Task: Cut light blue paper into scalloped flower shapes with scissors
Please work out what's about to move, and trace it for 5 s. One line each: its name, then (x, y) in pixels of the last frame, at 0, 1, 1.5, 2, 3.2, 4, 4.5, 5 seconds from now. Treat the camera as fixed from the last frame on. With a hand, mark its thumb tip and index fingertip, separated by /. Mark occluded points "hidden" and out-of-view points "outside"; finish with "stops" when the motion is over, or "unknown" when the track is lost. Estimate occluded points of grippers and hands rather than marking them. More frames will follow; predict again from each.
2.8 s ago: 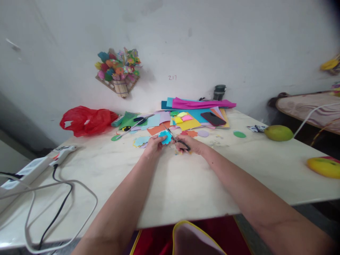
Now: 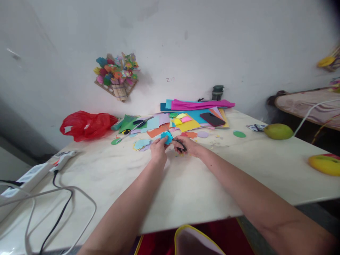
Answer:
light blue paper flower stack: (167, 137) (167, 138) (167, 138) (167, 138) (174, 148) (171, 142) (165, 139) (163, 138)
black-handled scissors: (177, 142) (177, 143) (176, 142) (176, 141) (179, 137) (179, 135) (176, 140) (175, 141)
left hand: (168, 136)/(165, 139) (169, 136)/(166, 139) (168, 136)/(165, 139) (168, 136)/(165, 139) (177, 148)/(174, 148) (173, 142)/(172, 142) (168, 138)/(166, 138) (165, 137)/(163, 137)
right hand: (171, 143)/(174, 145) (170, 144)/(174, 144) (169, 145)/(173, 144) (169, 144)/(174, 143) (176, 144)/(175, 136) (175, 141)/(176, 134) (173, 140)/(176, 143) (172, 144)/(178, 147)

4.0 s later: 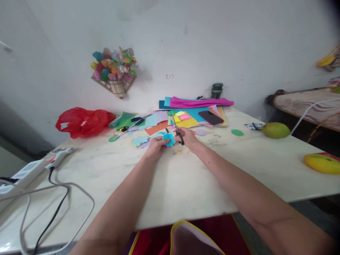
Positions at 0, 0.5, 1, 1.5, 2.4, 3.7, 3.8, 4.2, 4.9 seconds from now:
light blue paper flower stack: (169, 140) (163, 136) (160, 135) (161, 135) (161, 136) (160, 137) stops
black-handled scissors: (177, 132) (174, 137) (173, 139) (174, 140) stops
left hand: (171, 140)/(170, 139) (165, 135)/(164, 135) (163, 135)/(161, 134) (163, 135)/(161, 135) (163, 135)/(162, 135) (161, 137)/(161, 136) stops
right hand: (173, 138)/(174, 132) (171, 138)/(174, 141) (170, 142)/(176, 145) (169, 142)/(175, 145) (169, 143)/(175, 145) (170, 146)/(174, 147) (171, 147)/(174, 147) (170, 147)/(174, 148) (170, 149)/(173, 148)

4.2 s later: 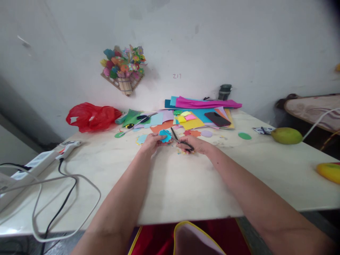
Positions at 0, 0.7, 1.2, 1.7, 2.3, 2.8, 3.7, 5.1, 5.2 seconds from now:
right hand: (175, 146)/(179, 148) (175, 148)/(178, 147) (176, 149)/(178, 147) (175, 146)/(177, 145) (177, 144)/(177, 144) (176, 143)/(177, 144) (174, 139)/(176, 142) (171, 136)/(173, 142) (171, 136)/(173, 143)

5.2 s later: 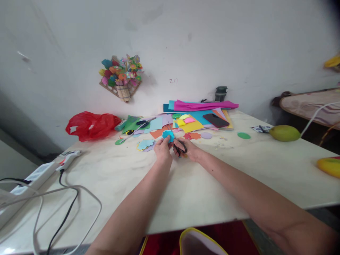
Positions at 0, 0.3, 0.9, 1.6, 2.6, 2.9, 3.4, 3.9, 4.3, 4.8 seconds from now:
light blue paper flower stack: (168, 136) (169, 136) (169, 136) (169, 136) (167, 137) (167, 137) (165, 138) (171, 144) (176, 149) (174, 145)
black-handled scissors: (178, 143) (178, 143) (178, 143) (177, 143) (177, 142) (177, 142) (178, 143) (181, 136) (180, 139) (182, 136)
left hand: (170, 136)/(168, 140) (170, 136)/(168, 140) (171, 135)/(169, 141) (171, 136)/(169, 141) (170, 136)/(166, 139) (169, 136)/(166, 138) (167, 138)/(164, 138) (174, 145)/(172, 144) (177, 150)/(175, 149) (176, 146)/(174, 146)
right hand: (172, 140)/(175, 147) (171, 142)/(175, 146) (170, 142)/(175, 146) (170, 143)/(174, 145) (170, 144)/(174, 144) (169, 145)/(174, 145) (170, 147)/(176, 146) (176, 144)/(179, 137) (177, 146)/(177, 137) (178, 143)/(179, 136)

